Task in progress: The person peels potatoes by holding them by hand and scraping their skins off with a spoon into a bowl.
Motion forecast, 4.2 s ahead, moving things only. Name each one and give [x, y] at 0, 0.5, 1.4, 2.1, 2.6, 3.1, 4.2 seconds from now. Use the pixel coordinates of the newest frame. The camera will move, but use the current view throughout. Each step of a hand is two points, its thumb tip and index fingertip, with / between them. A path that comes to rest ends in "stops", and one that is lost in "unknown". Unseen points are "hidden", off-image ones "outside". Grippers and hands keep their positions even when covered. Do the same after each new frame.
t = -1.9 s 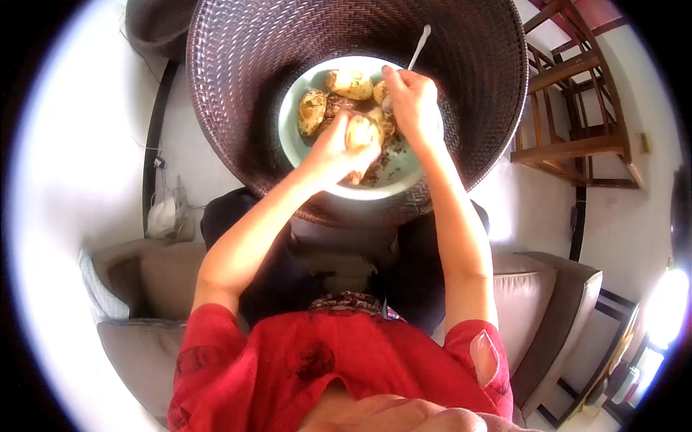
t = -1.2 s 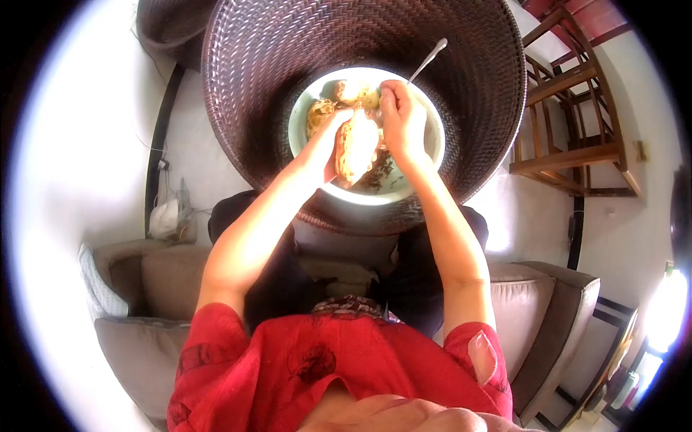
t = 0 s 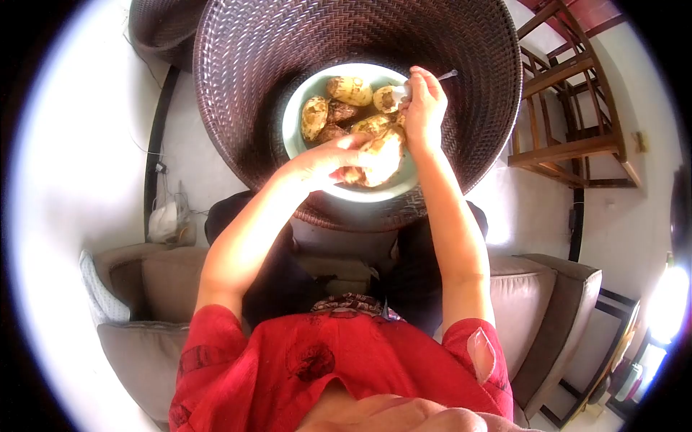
metal spoon: [419, 85] [412, 81] [423, 74] [430, 74] [402, 79] [411, 75] [410, 84]
long, mostly peeled yellow potato: [378, 156] [366, 147] [367, 142] [368, 138] [360, 145] stops
left hand: [372, 159]/[376, 143] [375, 149]/[372, 124] [369, 148]/[370, 125] [377, 165]/[371, 113] [368, 153]/[364, 126] [372, 153]/[359, 123] [349, 116]/[368, 123]
right hand: [417, 74]/[409, 70] [383, 99]/[380, 93] [401, 80]/[396, 71] [413, 78]/[406, 70] [387, 91]/[380, 83] [394, 85]/[389, 76] [403, 81]/[396, 76]

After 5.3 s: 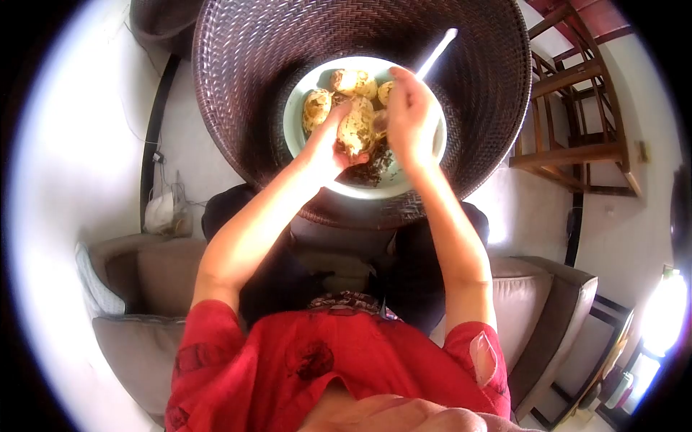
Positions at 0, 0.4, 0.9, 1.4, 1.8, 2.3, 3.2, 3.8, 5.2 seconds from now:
metal spoon: [416, 79] [392, 79] [401, 76] [419, 68] [429, 70] [417, 77] [406, 74] [405, 82] [418, 67]
long, mostly peeled yellow potato: [356, 126] [353, 128] [351, 126] [355, 125] [357, 121] [358, 137] [362, 140] [358, 129] [366, 137]
right hand: [395, 91]/[388, 81] [375, 91]/[373, 80] [381, 89]/[376, 79] [399, 72]/[396, 62] [411, 74]/[401, 66] [405, 80]/[394, 71] [389, 85]/[384, 75] [393, 84]/[382, 76] [406, 71]/[400, 64]

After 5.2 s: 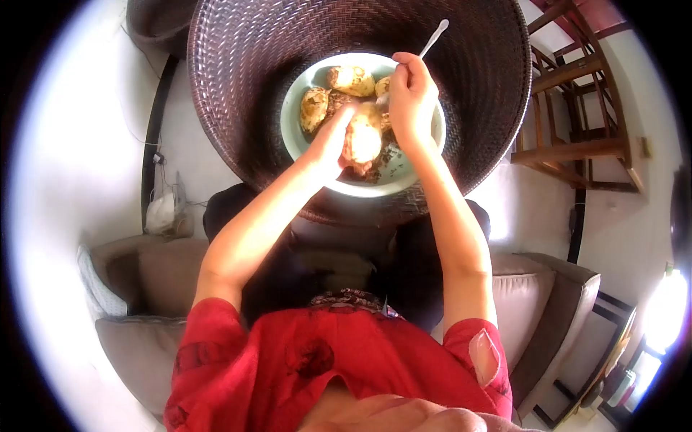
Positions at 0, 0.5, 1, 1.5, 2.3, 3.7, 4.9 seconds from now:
metal spoon: [414, 63] [394, 75] [421, 70] [405, 70] [393, 80] [435, 67] [427, 64]
long, mostly peeled yellow potato: [363, 135] [353, 125] [368, 134] [357, 129] [354, 127] [366, 142] [373, 142]
left hand: [352, 101]/[370, 106] [336, 95]/[360, 101] [358, 103]/[372, 104] [347, 97]/[369, 100] [347, 98]/[365, 104] [364, 106]/[380, 117] [384, 153]/[377, 116]
right hand: [402, 67]/[395, 60] [383, 81]/[375, 71] [409, 66]/[398, 59] [387, 82]/[378, 70] [374, 93]/[364, 82] [419, 68]/[410, 58] [412, 67]/[408, 59]

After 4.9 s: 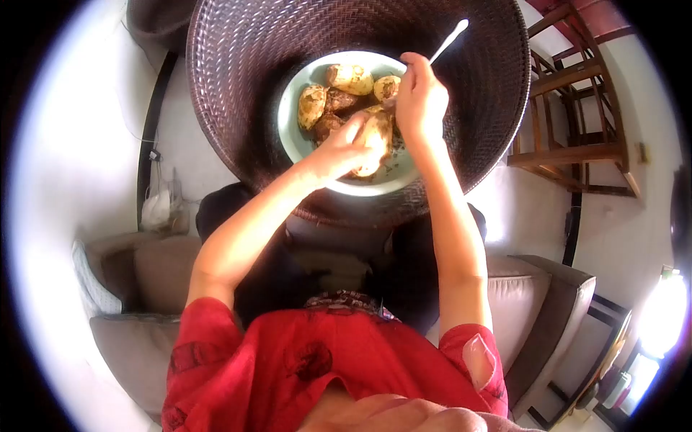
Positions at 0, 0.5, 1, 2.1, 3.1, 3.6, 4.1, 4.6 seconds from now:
metal spoon: [427, 65] [429, 65] [427, 70] [424, 79] [457, 75] [462, 95] [473, 100] [426, 83]
long, mostly peeled yellow potato: [371, 143] [370, 136] [305, 88] [375, 157] stops
plump brown-skinned potato: [328, 126] [328, 126] [328, 126] [328, 126] [328, 126] [342, 132] [356, 125] [368, 125]
left hand: [381, 153]/[375, 116] [385, 160]/[377, 118] [319, 78]/[316, 70] [398, 131]/[401, 131] [341, 133]/[344, 111] [344, 163]/[347, 126] [374, 103]/[389, 125] [359, 94]/[382, 98]
right hand: [412, 67]/[407, 60] [414, 69]/[406, 60] [418, 68]/[406, 60] [422, 80]/[408, 76] [450, 83]/[435, 79] [453, 100]/[439, 103] [476, 90]/[471, 97] [424, 71]/[415, 84]

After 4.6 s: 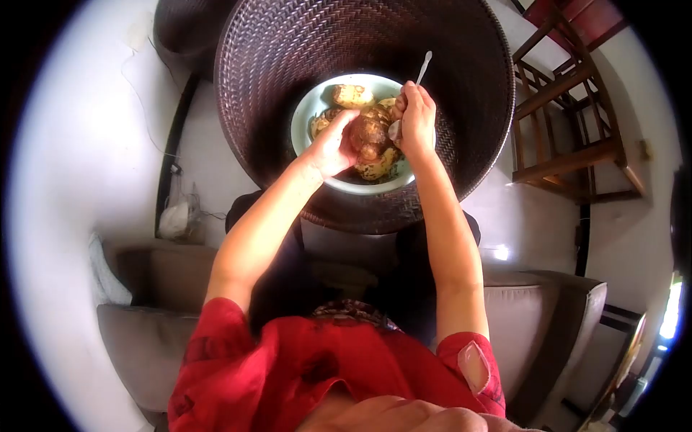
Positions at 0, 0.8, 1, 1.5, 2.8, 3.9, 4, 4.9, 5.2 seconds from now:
metal spoon: [413, 94] [397, 85] [407, 86] [413, 88] [412, 111] [393, 94] [385, 96] [390, 86] [394, 84]
plump brown-skinned potato: [368, 135] [359, 135] [358, 135] [361, 139] [366, 171] [347, 149] [347, 149] [346, 146] [352, 154]
left hand: [356, 106]/[377, 110] [347, 102]/[369, 106] [352, 106]/[366, 110] [355, 109]/[366, 116] [361, 143]/[378, 157] [336, 121]/[352, 123] [336, 120]/[352, 123] [335, 117]/[354, 122] [340, 123]/[354, 125]
right hand: [410, 84]/[403, 96] [388, 84]/[384, 85] [403, 82]/[399, 85] [406, 86]/[401, 91] [405, 111]/[406, 111] [387, 93]/[387, 92] [380, 99]/[379, 99] [382, 85]/[382, 85] [387, 83]/[390, 84]

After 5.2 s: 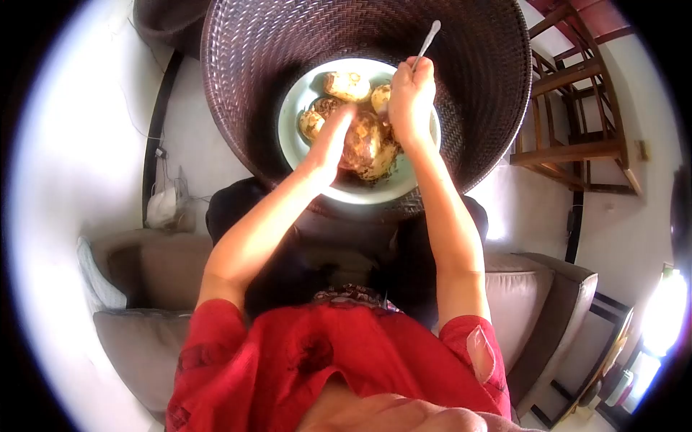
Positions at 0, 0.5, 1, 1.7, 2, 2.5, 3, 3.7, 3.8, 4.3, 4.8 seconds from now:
metal spoon: [413, 68] [410, 86] [390, 76] [419, 76] [416, 72] [403, 75] [424, 83] [417, 73] [413, 78] [414, 79] [422, 73]
left hand: [350, 107]/[363, 109] [344, 102]/[359, 105] [348, 107]/[363, 111] [349, 110]/[365, 116] [354, 112]/[367, 116] [355, 108]/[368, 112] [354, 115]/[364, 106] [354, 106]/[366, 106] [349, 109]/[361, 108] [356, 104]/[368, 108] [363, 115]/[368, 123]
right hand: [405, 66]/[407, 67] [405, 75]/[405, 75] [388, 75]/[391, 74] [410, 75]/[411, 76] [407, 73]/[410, 72] [396, 78]/[400, 75] [420, 74]/[421, 78] [405, 72]/[409, 69] [405, 76]/[408, 74] [406, 80]/[407, 78] [415, 73]/[420, 71]

